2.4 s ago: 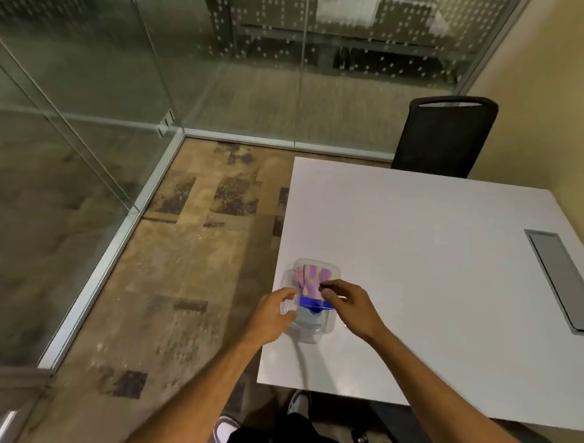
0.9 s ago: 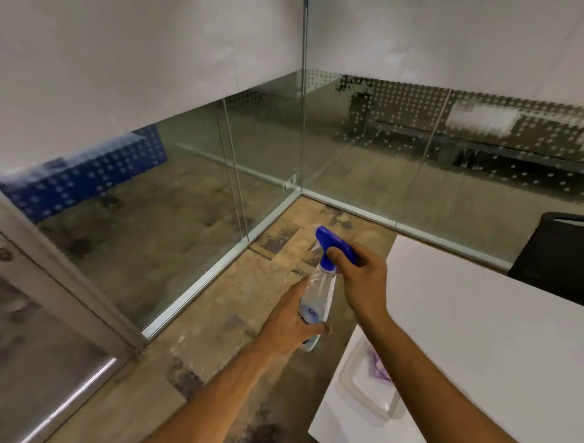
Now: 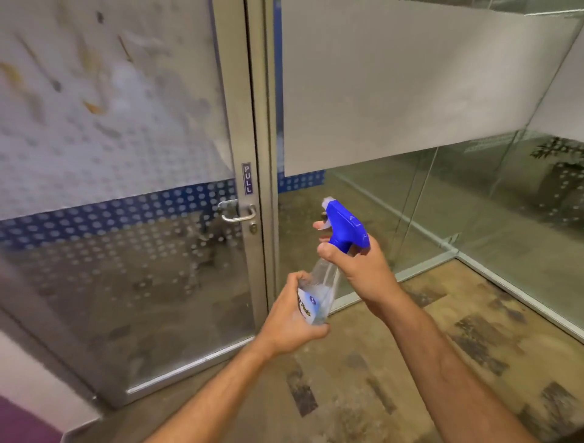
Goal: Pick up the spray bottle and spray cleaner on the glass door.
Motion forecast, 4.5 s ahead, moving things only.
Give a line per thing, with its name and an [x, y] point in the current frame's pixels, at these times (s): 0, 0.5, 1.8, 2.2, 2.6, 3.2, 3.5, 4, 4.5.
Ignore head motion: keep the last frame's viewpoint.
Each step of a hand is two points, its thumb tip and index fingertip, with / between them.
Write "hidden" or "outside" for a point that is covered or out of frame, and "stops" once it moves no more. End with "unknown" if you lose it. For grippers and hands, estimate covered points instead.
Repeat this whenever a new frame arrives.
clear spray bottle with blue trigger head: [328, 267] [222, 190] [40, 146] [96, 139] [149, 141] [176, 149] [162, 142] [116, 134] [52, 134]
left hand: [328, 327]/[310, 284] [226, 243]/[212, 201] [74, 202]/[65, 162] [109, 192]/[106, 152] [158, 190]/[152, 149] [181, 191]/[179, 154] [168, 184]/[165, 148] [130, 183]/[122, 144] [74, 185]/[64, 146]
right hand: [318, 247]/[319, 229] [197, 158]/[198, 141] outside [76, 71]/[73, 94] [142, 76]/[132, 93] [173, 83]/[158, 94] [154, 74]/[149, 98] [92, 68]/[84, 84] [17, 67]/[13, 85]

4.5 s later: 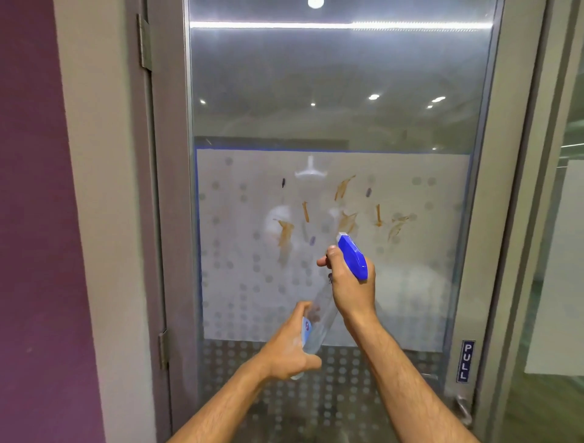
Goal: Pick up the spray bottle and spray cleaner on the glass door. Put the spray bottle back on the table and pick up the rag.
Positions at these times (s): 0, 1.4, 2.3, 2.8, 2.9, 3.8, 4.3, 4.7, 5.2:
clear spray bottle with blue trigger head: [326, 306] outside hidden hidden hidden hidden hidden hidden hidden
left hand: [321, 361]/[318, 310] outside unknown
right hand: [331, 248]/[321, 263] [455, 421]/[457, 429] unknown

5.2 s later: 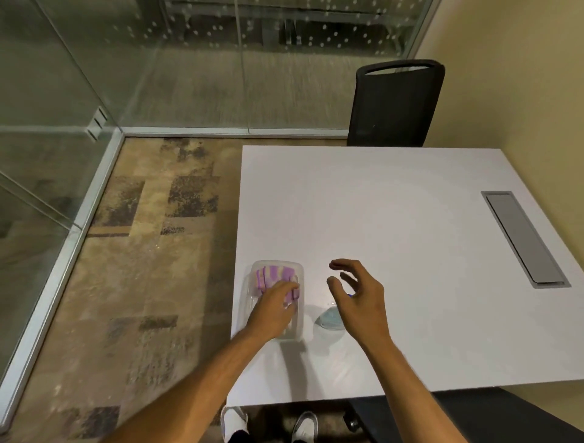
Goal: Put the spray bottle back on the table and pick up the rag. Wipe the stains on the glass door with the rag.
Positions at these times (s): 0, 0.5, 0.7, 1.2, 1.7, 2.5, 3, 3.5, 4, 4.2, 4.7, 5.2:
purple and white striped rag: [276, 279] [278, 281] [277, 282] [280, 279] [269, 271] [159, 349] outside outside hidden hidden hidden hidden
left hand: [296, 304]/[295, 285] [272, 288]/[264, 276] [275, 281]/[265, 269] [273, 283]/[272, 272] [251, 278]/[246, 259] [81, 398]/[98, 374] outside unknown
right hand: [330, 282]/[329, 266] [275, 293]/[291, 274] [275, 290]/[289, 272] [277, 285]/[290, 268] [278, 266]/[273, 264] [148, 364]/[138, 351] outside unknown

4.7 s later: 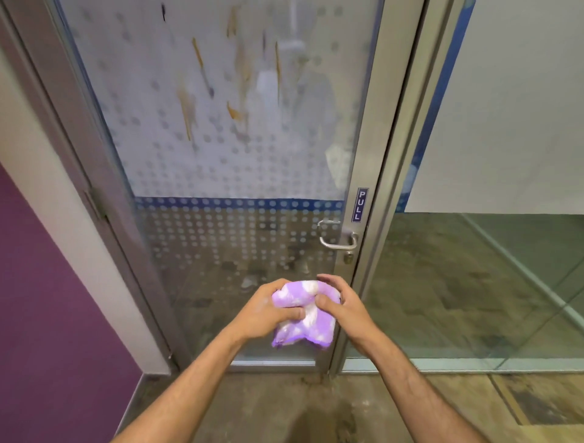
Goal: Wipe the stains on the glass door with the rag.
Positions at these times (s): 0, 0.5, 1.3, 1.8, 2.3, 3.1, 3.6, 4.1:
purple and white striped rag: [307, 312] [251, 237] [254, 190] [242, 175] [239, 167] [201, 148] [183, 140] [267, 146]
left hand: [301, 315]/[298, 300] [249, 248]/[242, 236] [200, 166]/[192, 141] [159, 111]/[136, 74] stops
right hand: [315, 302]/[315, 283] [237, 243]/[245, 241] [254, 187]/[260, 182] [242, 174]/[253, 167] [240, 161]/[246, 167] [187, 157]/[198, 149] [178, 147]/[181, 142] [261, 148]/[274, 142]

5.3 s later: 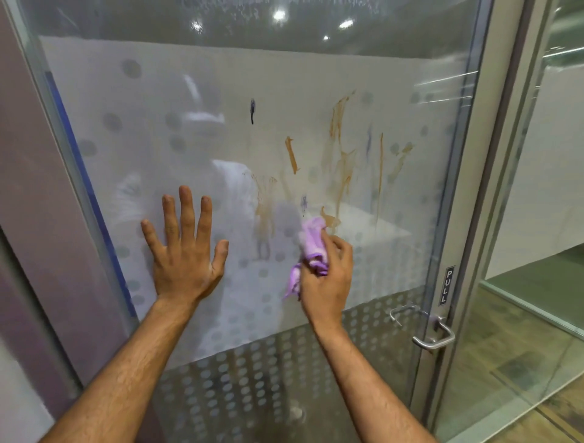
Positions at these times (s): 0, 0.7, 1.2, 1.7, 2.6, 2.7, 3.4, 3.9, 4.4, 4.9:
purple and white striped rag: [312, 249] [312, 233] [247, 243] [422, 172] [400, 149] [391, 163] [401, 142] [370, 161] [381, 197] [376, 86]
left hand: [224, 239]/[198, 196] [222, 238]/[197, 197] [217, 237]/[198, 197] [222, 194]/[190, 142] [242, 193]/[210, 145] [252, 204]/[226, 156] stops
right hand: [311, 262]/[325, 229] [291, 240]/[323, 222] [243, 264]/[257, 223] [413, 182]/[446, 153] [385, 162]/[385, 137] [376, 180]/[375, 152] [390, 146]/[407, 118] [359, 172]/[359, 144] [387, 205]/[396, 170] [364, 78]/[383, 53]

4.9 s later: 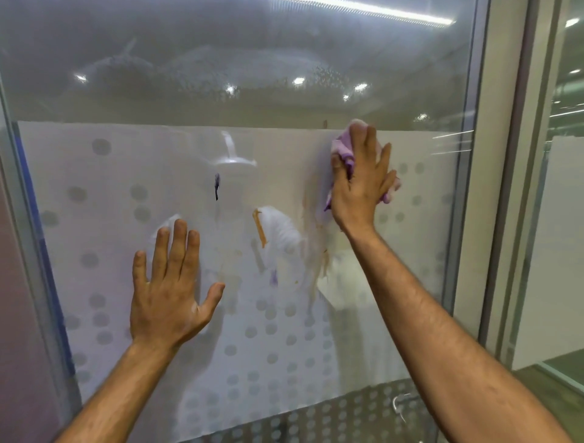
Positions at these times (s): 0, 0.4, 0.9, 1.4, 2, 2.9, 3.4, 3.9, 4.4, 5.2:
purple and white striped rag: [354, 160] [321, 188] [382, 243] [301, 302] [352, 245] [231, 195] [379, 196] [325, 247] [320, 283] [281, 329]
left hand: [217, 278]/[187, 228] [216, 278]/[186, 227] [218, 278]/[187, 228] [221, 280]/[188, 228] [188, 279]/[145, 227] stops
right hand: [339, 153]/[361, 128] [302, 206]/[293, 179] [368, 261]/[387, 226] [277, 324]/[300, 280] [349, 284]/[364, 225] [240, 221]/[208, 202] [383, 214]/[385, 177] [297, 250]/[318, 218] [306, 300]/[298, 272] [279, 337]/[257, 318]

